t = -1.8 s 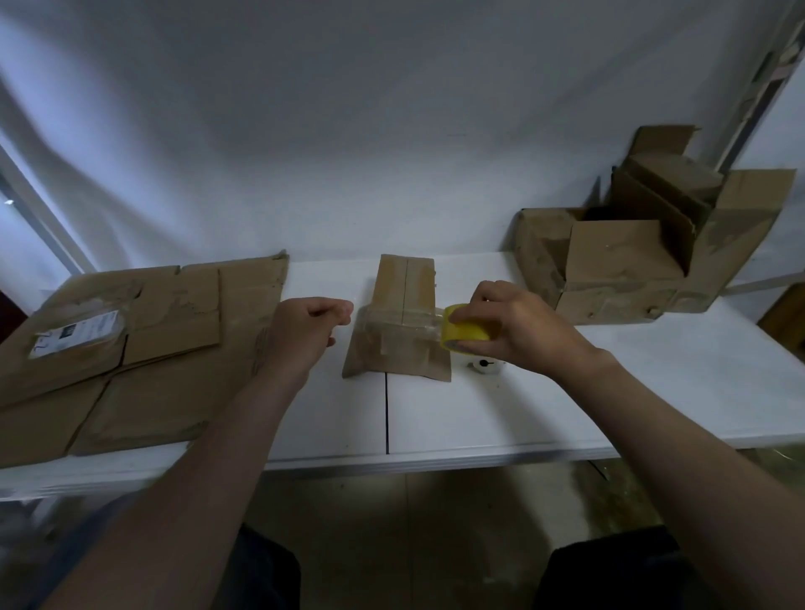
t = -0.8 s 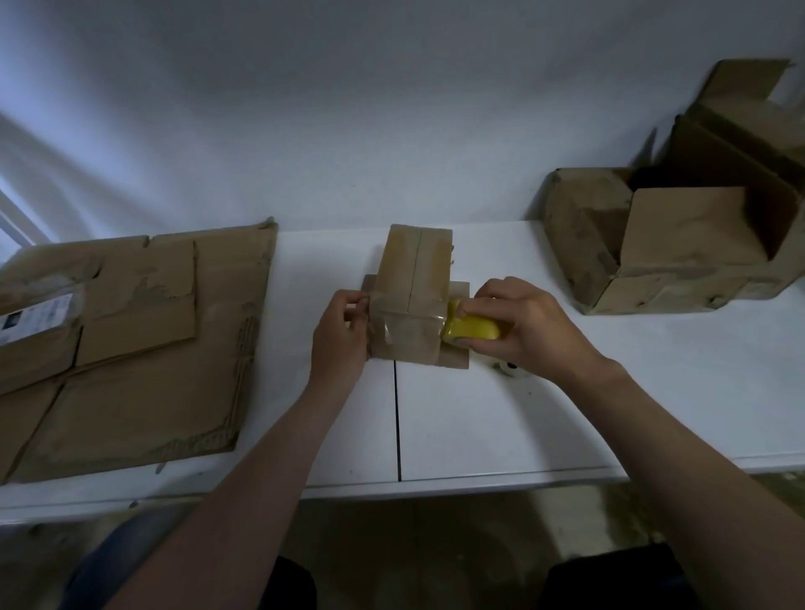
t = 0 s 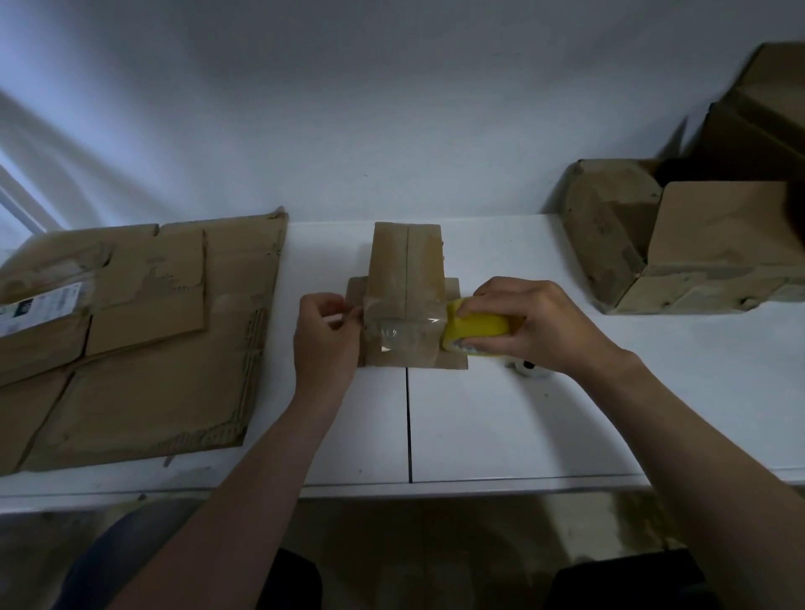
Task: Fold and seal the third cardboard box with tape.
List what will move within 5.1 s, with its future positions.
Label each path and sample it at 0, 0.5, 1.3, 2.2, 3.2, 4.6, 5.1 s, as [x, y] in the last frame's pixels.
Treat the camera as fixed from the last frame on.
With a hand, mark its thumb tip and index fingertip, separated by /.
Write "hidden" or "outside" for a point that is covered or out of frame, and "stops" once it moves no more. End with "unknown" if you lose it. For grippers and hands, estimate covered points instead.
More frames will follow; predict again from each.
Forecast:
small brown cardboard box: [406, 296] [402, 294] [403, 287] [409, 284] [415, 267] [418, 268] [420, 261]
yellow tape roll: [475, 327] [467, 329] [461, 326] [472, 322] [462, 318] [453, 319] [454, 318]
left hand: [354, 303]/[343, 295] [361, 290]/[355, 291] [432, 292]/[349, 263] [368, 311]/[364, 319] [406, 296]/[414, 271] [414, 296]/[417, 273] [423, 292]/[417, 273]
right hand: [464, 343]/[459, 312] [456, 340]/[451, 313] [449, 339]/[444, 311] [457, 336]/[457, 304] [457, 333]/[463, 291] [433, 328]/[432, 300] [441, 326]/[448, 283]

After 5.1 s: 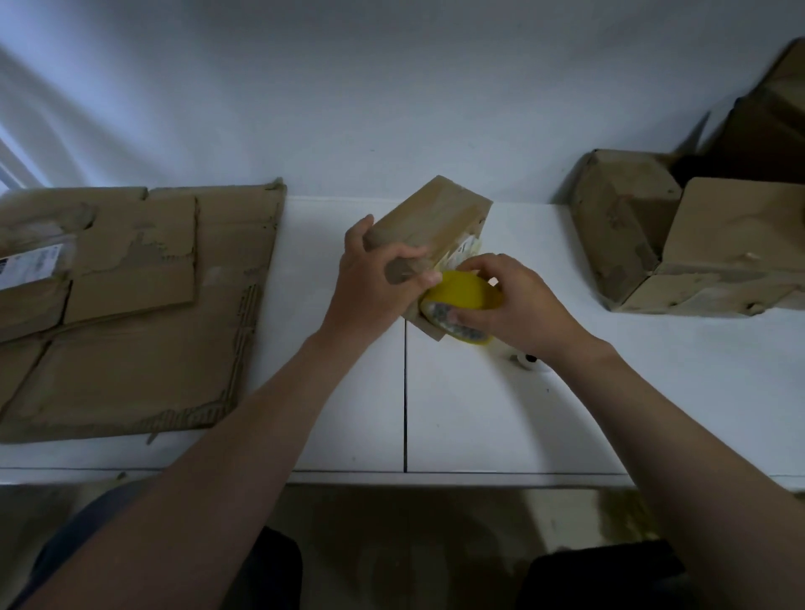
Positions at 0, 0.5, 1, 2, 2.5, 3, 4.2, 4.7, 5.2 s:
small brown cardboard box: [425, 244] [423, 257] [406, 270] [393, 267] stops
yellow tape roll: [460, 306] [417, 347] [372, 373] [376, 375] [381, 381] [377, 384] [383, 387] [383, 398] [339, 398]
small white box cutter: [526, 358] [526, 358] [526, 358] [532, 363] [477, 332] [373, 329] [394, 328] [407, 320] [465, 368]
left hand: [430, 276]/[424, 256] [392, 295]/[384, 252] [358, 310]/[361, 272] [373, 342]/[353, 327] [375, 348]/[356, 330] [370, 347]/[358, 333] [376, 349]/[369, 335] [376, 355]/[367, 340] [340, 355]/[327, 331]
right hand: [447, 314]/[456, 269] [407, 363]/[403, 306] [355, 403]/[368, 342] [527, 369]/[529, 361] [471, 335]/[475, 314] [373, 334]/[360, 320] [385, 343]/[372, 334] [409, 333]/[400, 323] [470, 369]/[467, 364]

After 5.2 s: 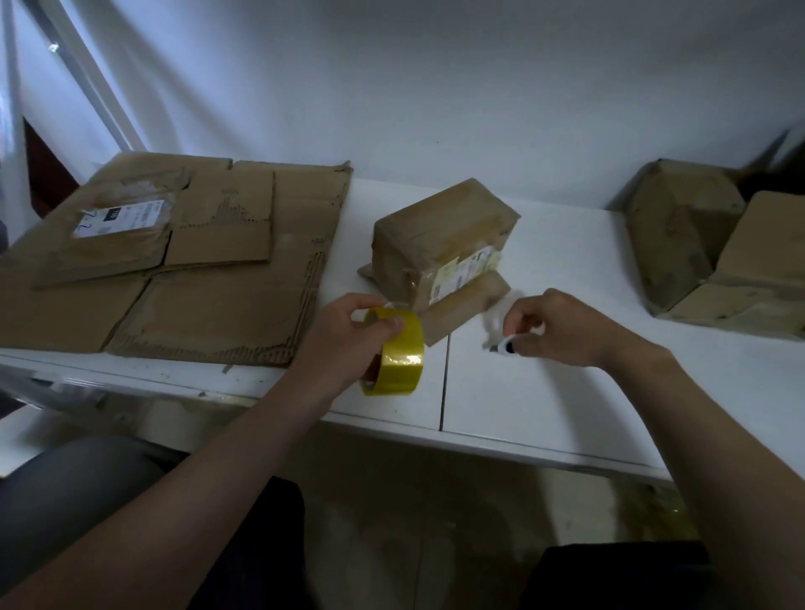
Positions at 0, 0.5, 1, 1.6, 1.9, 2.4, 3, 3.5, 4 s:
small brown cardboard box: [440, 254] [441, 252] [439, 257] [442, 257] [442, 255] [446, 253] [441, 237] [443, 224] [420, 252]
yellow tape roll: [394, 351] [364, 313] [359, 284] [353, 287] [353, 294] [382, 304] [399, 278] [420, 257] [353, 263]
left hand: [400, 314]/[390, 292] [371, 273]/[355, 253] [364, 250]/[351, 233] [365, 249]/[349, 233] [357, 259]/[345, 241] [385, 270]/[368, 246] [410, 246]/[384, 226] [423, 227]/[401, 213] [372, 230]/[356, 208]
right hand: [511, 349]/[510, 343] [472, 241]/[453, 233] [421, 273]/[418, 234] [398, 267]/[425, 251] [395, 288]/[417, 245] [484, 252]/[480, 212] [489, 229]/[476, 230] [497, 190]/[475, 190] [429, 252]/[431, 234]

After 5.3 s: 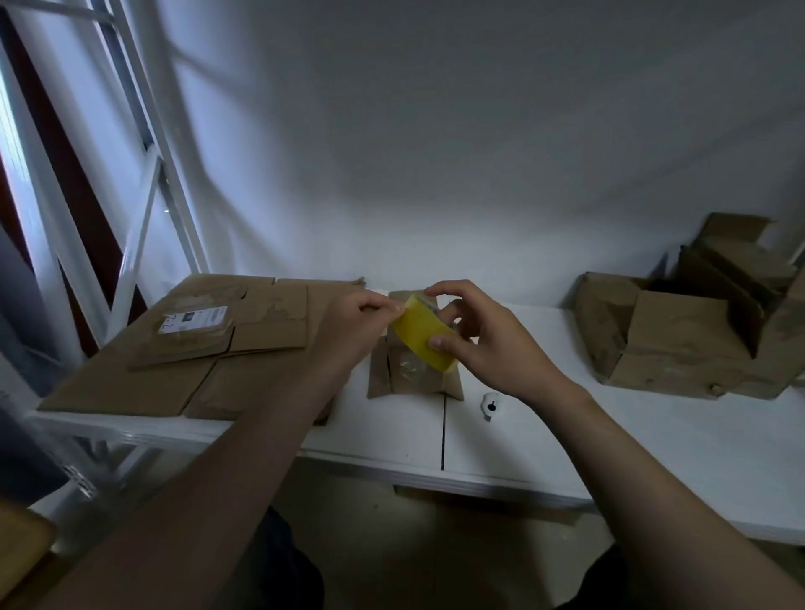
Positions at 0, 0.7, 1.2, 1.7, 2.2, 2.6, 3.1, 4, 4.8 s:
yellow tape roll: [425, 333] [433, 349] [453, 351] [471, 359] [477, 340] [465, 343] [463, 344] [462, 350] [456, 352]
left hand: [398, 300]/[400, 304] [391, 303]/[397, 306] [382, 301]/[386, 300] [376, 314]/[374, 321] [361, 327]/[359, 328] [365, 342]/[366, 344] [393, 329]/[396, 329] [382, 318]/[394, 333] [406, 321]/[395, 330]
right hand: [431, 339]/[429, 294] [430, 328]/[419, 319] [450, 357]/[452, 319] [454, 365]/[447, 335] [470, 361]/[462, 337] [460, 358]/[453, 342] [456, 355]/[453, 337] [452, 359]/[450, 340] [446, 362]/[446, 344]

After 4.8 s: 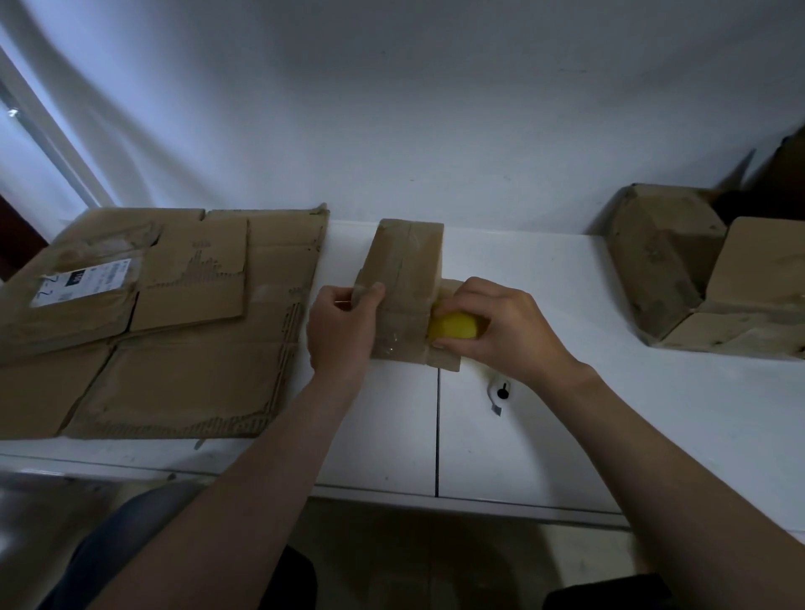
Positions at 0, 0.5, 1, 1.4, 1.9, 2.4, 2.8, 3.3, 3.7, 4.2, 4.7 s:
yellow tape roll: [454, 327] [452, 328] [456, 329] [451, 337] [442, 329] [440, 329] [436, 331] [431, 338] [432, 328] [429, 318] [427, 314]
left hand: [378, 281]/[363, 294] [358, 289]/[351, 296] [366, 295]/[361, 301] [416, 331]/[409, 301] [389, 329]/[387, 290] [348, 328]/[341, 316] [360, 327]/[356, 331] [386, 300]/[382, 277] [380, 288]/[381, 277] [388, 292]/[382, 278] [409, 308]/[374, 274]
right hand: [440, 342]/[439, 316] [439, 342]/[438, 316] [442, 343]/[442, 316] [439, 358]/[422, 306] [409, 335]/[417, 307] [405, 336]/[417, 308] [404, 334]/[417, 308] [418, 354]/[427, 296] [418, 344]/[424, 304] [418, 331]/[425, 302] [408, 342]/[432, 299]

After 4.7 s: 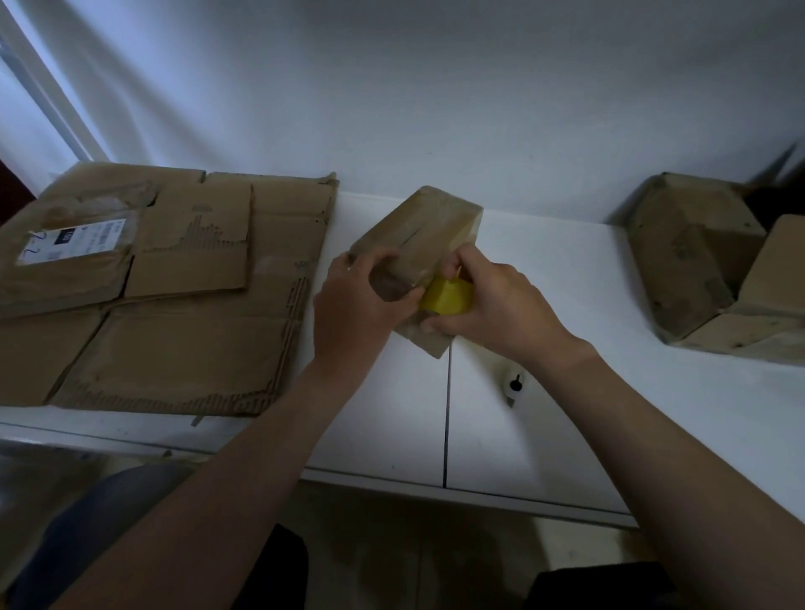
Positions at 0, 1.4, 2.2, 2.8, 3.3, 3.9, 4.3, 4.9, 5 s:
small brown cardboard box: [418, 258] [456, 281] [455, 282] [458, 287] [458, 287] [458, 278] [458, 277] [455, 279] [449, 280]
yellow tape roll: [447, 298] [441, 327] [416, 314] [418, 311] [418, 307] [426, 322] [419, 342] [390, 345] [382, 354]
small white box cutter: [514, 385] [514, 385] [514, 385] [514, 385] [532, 400] [491, 315] [478, 317] [480, 345] [477, 348]
left hand: [428, 290]/[391, 251] [458, 356]/[449, 293] [435, 306]/[431, 291] [437, 296]/[430, 294] [450, 307]/[441, 298] [431, 292]/[432, 298] [425, 277]/[431, 286] [409, 278]/[416, 288] [411, 280]/[411, 293]
right hand: [424, 326]/[453, 283] [474, 299]/[501, 231] [465, 275]/[488, 243] [557, 334]/[533, 320] [538, 406]/[535, 379] [476, 319]/[498, 325] [462, 315]/[487, 333] [468, 353]/[492, 354] [461, 353]/[487, 358]

